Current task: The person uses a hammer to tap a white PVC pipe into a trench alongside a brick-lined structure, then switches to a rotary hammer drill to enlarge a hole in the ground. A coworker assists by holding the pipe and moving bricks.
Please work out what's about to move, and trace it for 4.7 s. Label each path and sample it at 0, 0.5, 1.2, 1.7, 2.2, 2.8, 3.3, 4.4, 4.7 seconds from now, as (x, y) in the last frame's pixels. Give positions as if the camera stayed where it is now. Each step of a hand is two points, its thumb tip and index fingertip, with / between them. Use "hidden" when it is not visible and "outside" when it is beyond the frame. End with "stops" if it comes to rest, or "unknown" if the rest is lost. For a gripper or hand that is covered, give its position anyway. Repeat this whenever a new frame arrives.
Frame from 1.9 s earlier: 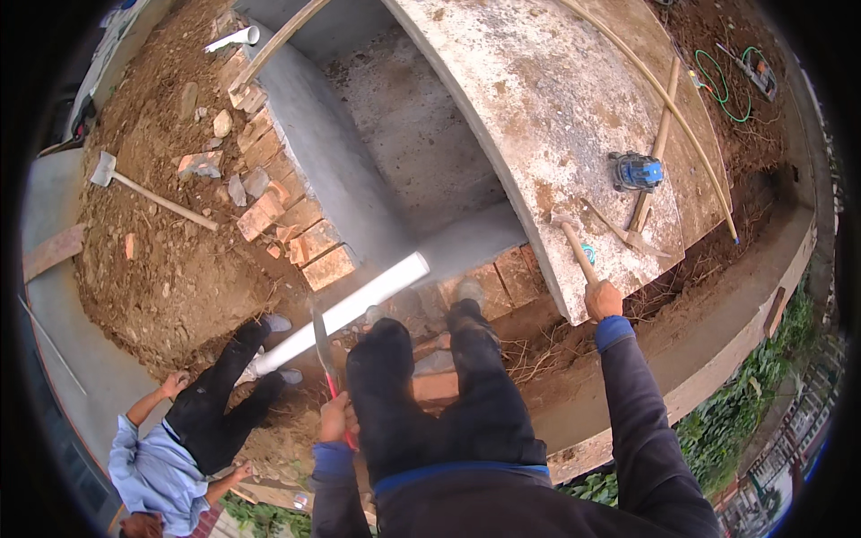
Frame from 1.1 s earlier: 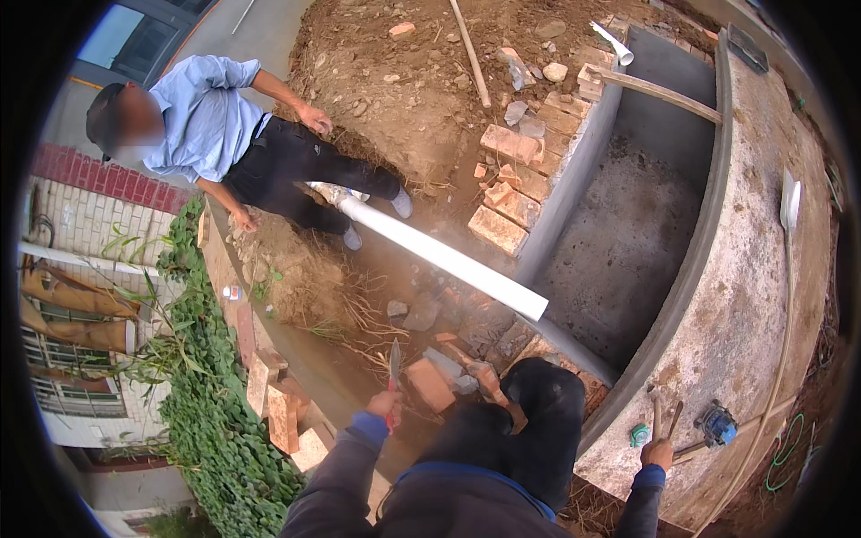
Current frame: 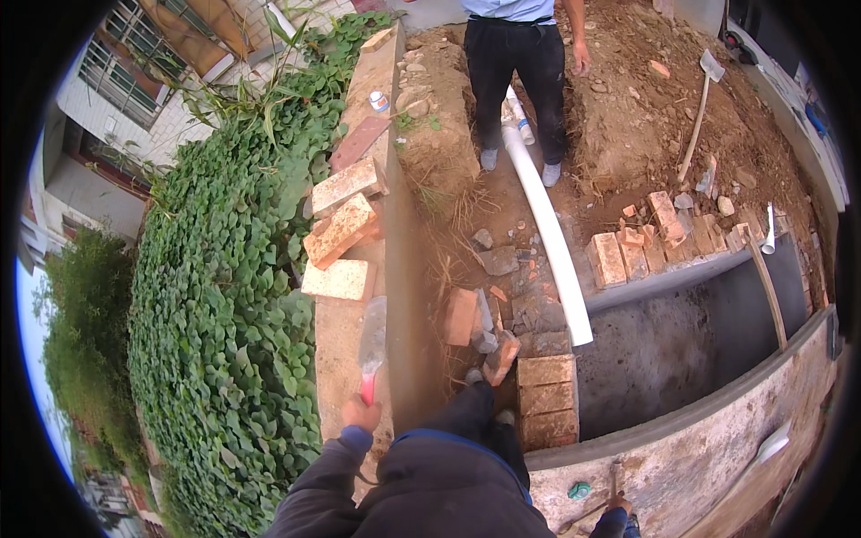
red-handled brick trowel: (370, 360) (355, 375) (347, 383) stops
wooden-handled hammer: (615, 483) (609, 482) (351, 366) (331, 365) stops
left hand: (377, 403)/(365, 404) (358, 421)/(346, 420) (367, 370)/(371, 381) (339, 396)/(331, 395) (385, 424)/(383, 423) (443, 407)/(444, 409) (537, 250)/(531, 219) (434, 435)/(436, 437) (418, 476)/(420, 475)
right hand: (618, 496)/(618, 501) (609, 496)/(612, 499) (450, 437)/(456, 425) (565, 510)/(565, 513) (541, 512)/(542, 507) outside outside outside outside

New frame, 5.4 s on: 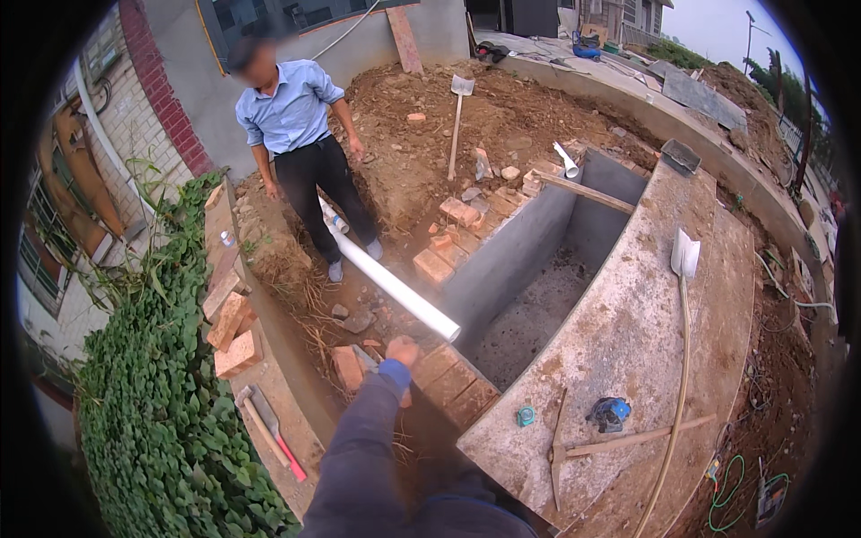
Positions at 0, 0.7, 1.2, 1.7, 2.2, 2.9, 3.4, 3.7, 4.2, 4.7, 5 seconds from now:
left hand: (415, 352)/(412, 343) (416, 489)/(420, 491) outside outside (449, 476)/(434, 468) (527, 521)/(522, 521) (481, 534)/(474, 534) outside outside (576, 512)/(573, 509) (591, 530)/(586, 536)
right hand: outside (596, 527)/(602, 523) outside outside outside outside outside outside outside outside outside

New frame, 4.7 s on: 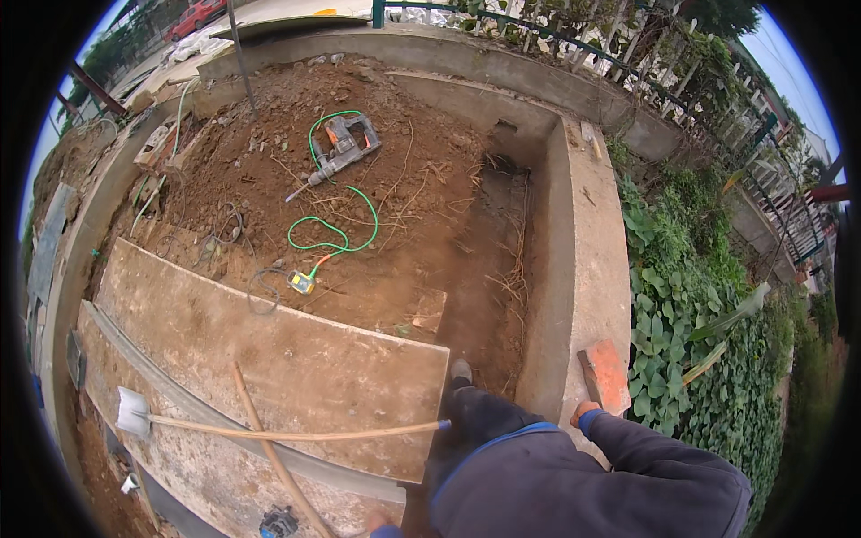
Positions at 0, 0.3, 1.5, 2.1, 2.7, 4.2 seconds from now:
left hand: (380, 503)/(380, 501) (391, 485)/(400, 483) (430, 453)/(432, 454) (421, 367)/(421, 368) (443, 307)/(446, 313) (372, 223)/(355, 245)
right hand: (572, 419)/(579, 416) (555, 399)/(560, 397) (580, 313)/(583, 308) (559, 255)/(562, 248) (561, 235)/(563, 240) (377, 161)/(364, 164)

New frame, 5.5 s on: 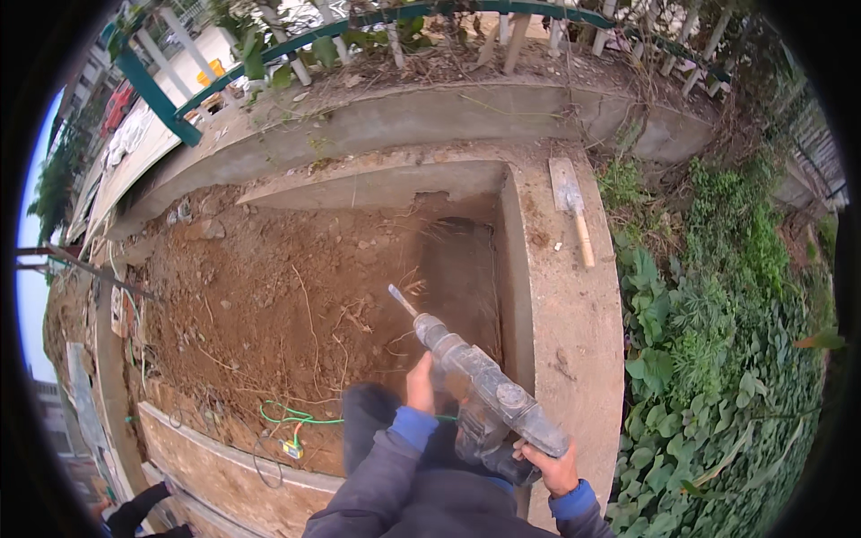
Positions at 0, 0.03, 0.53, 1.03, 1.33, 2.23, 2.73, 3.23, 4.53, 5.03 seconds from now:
gray rotary hammer drill with green cord: (491, 398) (492, 394) (472, 358) (461, 281) (460, 265) (466, 272) (461, 286) (465, 284) (463, 273) (465, 268)
left hand: (421, 356)/(437, 354) (426, 352)/(441, 351) (446, 309)/(456, 319) (446, 270)/(449, 264) (452, 289)/(450, 281) (449, 298)/(447, 294) (440, 304)/(436, 304) (447, 286)/(438, 286) (445, 268)/(439, 262) (454, 264)/(445, 257)
right hand: (524, 450)/(520, 442) (527, 445)/(522, 438) (482, 389)/(489, 381) (466, 305)/(466, 301) (472, 277)/(476, 274) (483, 277)/(485, 275) (472, 292)/(473, 292) (487, 291)/(481, 294) stops

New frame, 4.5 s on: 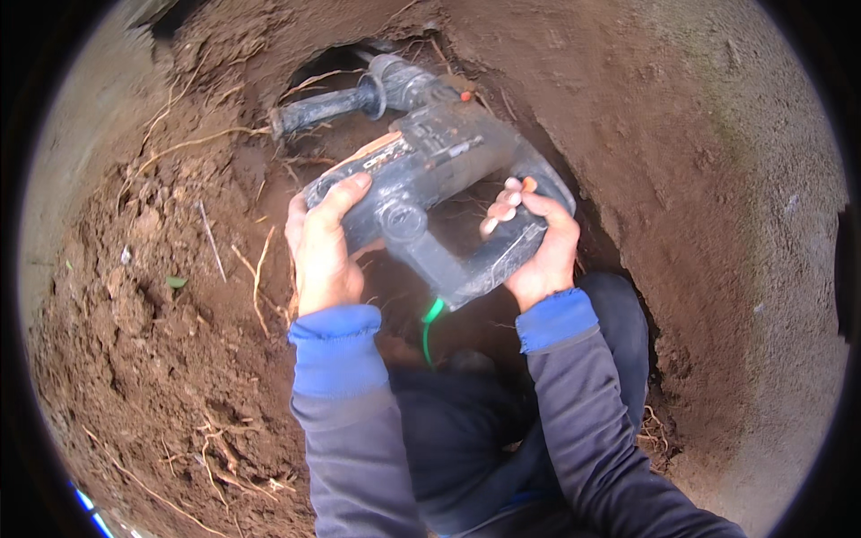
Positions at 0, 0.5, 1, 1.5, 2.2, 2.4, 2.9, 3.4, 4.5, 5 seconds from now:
gray rotary hammer drill with green cord: (437, 159) (426, 151) (396, 135) (431, 155) (435, 158) (428, 152) (419, 136) (421, 143) (362, 134) (322, 93)
left hand: (360, 179)/(341, 175) (384, 150)/(347, 151) (368, 135)/(331, 137) (364, 178)/(388, 179) (356, 200)/(390, 190) (346, 198)/(378, 185) (337, 177)/(363, 170) (347, 194)/(378, 180) (381, 210)/(401, 196) (375, 183)/(395, 171)
right hand: (528, 200)/(531, 187) (507, 199)/(505, 193) (481, 177)/(477, 169) (498, 144)/(500, 128) (495, 155)/(492, 154) (499, 161)/(496, 157) (493, 146)/(490, 144) (488, 164)/(489, 158) (395, 201)/(404, 164) (337, 142)/(349, 141)

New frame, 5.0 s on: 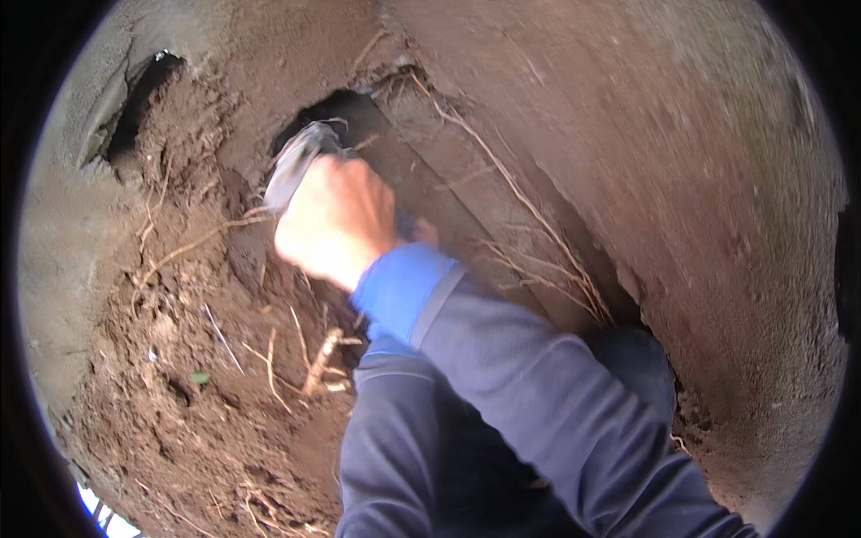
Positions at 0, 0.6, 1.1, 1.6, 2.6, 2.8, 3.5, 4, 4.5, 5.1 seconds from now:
gray rotary hammer drill with green cord: (304, 161) (406, 218) (417, 234) (386, 179) (451, 249) (417, 291) (394, 265) (353, 177) (410, 281) (441, 287)
left hand: (381, 237)/(402, 219) (382, 275)/(403, 255) (358, 307)/(383, 276) (341, 244)/(362, 224) (385, 228)/(409, 227) (389, 231)/(414, 230) (352, 199)/(376, 190) (323, 149)/(354, 142) (378, 219)/(399, 213) (400, 217)/(419, 213)
right hand: (318, 233)/(332, 224) (429, 244)/(426, 238) (484, 258)/(479, 246) (427, 169)/(427, 164) (474, 308)/(477, 288) (452, 363)/(459, 342) (416, 355)/(422, 331) (385, 257)/(391, 229) (438, 371)/(453, 341) (465, 384)/(476, 348)

